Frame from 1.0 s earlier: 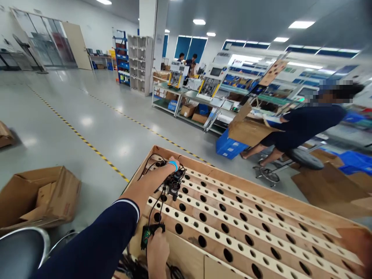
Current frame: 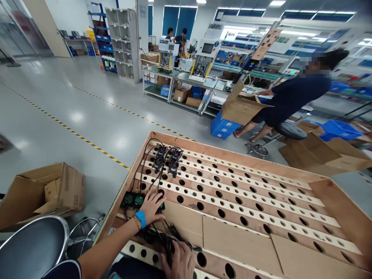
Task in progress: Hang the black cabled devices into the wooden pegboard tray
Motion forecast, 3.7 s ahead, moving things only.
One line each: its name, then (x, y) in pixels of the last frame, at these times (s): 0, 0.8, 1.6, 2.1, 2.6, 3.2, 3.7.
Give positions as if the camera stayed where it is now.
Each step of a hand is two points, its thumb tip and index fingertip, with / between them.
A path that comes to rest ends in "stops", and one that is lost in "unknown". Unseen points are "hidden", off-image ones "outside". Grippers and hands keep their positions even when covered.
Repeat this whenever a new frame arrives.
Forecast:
left hand: (165, 220)/(166, 198) (165, 218)/(167, 199) (158, 214)/(167, 200) (159, 224)/(165, 203) (158, 214)/(168, 205) (153, 217)/(157, 196) (155, 210)/(161, 197)
right hand: (161, 252)/(165, 243) (152, 250)/(156, 235) (158, 253)/(154, 241) (186, 172)/(184, 170) (171, 144)/(173, 147) (184, 165)/(182, 163) outside

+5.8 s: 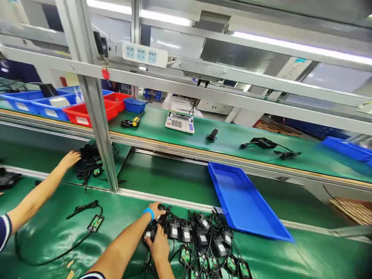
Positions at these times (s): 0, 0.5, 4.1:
pair of black cabled devices with green circuit boards: (155, 228) (128, 227) (126, 223)
left hand: (163, 212)/(163, 206) (126, 213)/(127, 213) outside
right hand: (150, 239)/(156, 225) (138, 230)/(138, 220) outside/(149, 278)

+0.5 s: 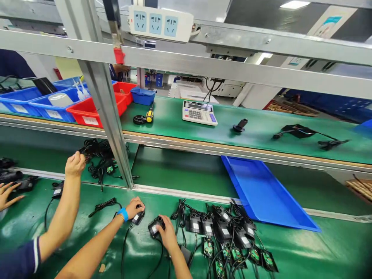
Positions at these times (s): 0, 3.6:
left hand: (144, 209)/(145, 209) outside
right hand: (158, 226)/(156, 215) (182, 278)/(174, 269)

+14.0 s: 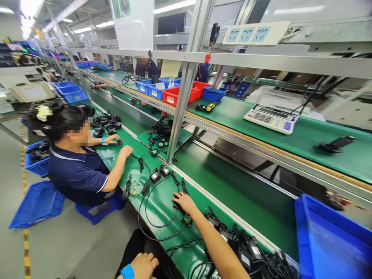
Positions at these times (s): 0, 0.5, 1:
left hand: outside/(158, 267) (144, 191)/(147, 190) (166, 172)/(164, 169)
right hand: (179, 201)/(172, 199) (202, 231)/(194, 224) (194, 227)/(193, 228)

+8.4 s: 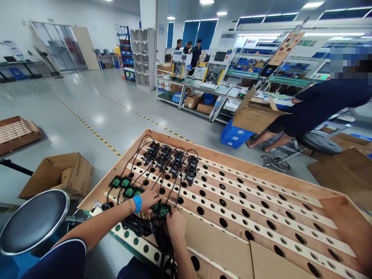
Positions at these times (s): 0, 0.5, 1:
left hand: (149, 214)/(160, 199) (174, 219)/(181, 209) (173, 225)/(180, 211)
right hand: (170, 214)/(169, 215) (174, 229)/(180, 222) (178, 260)/(172, 233)

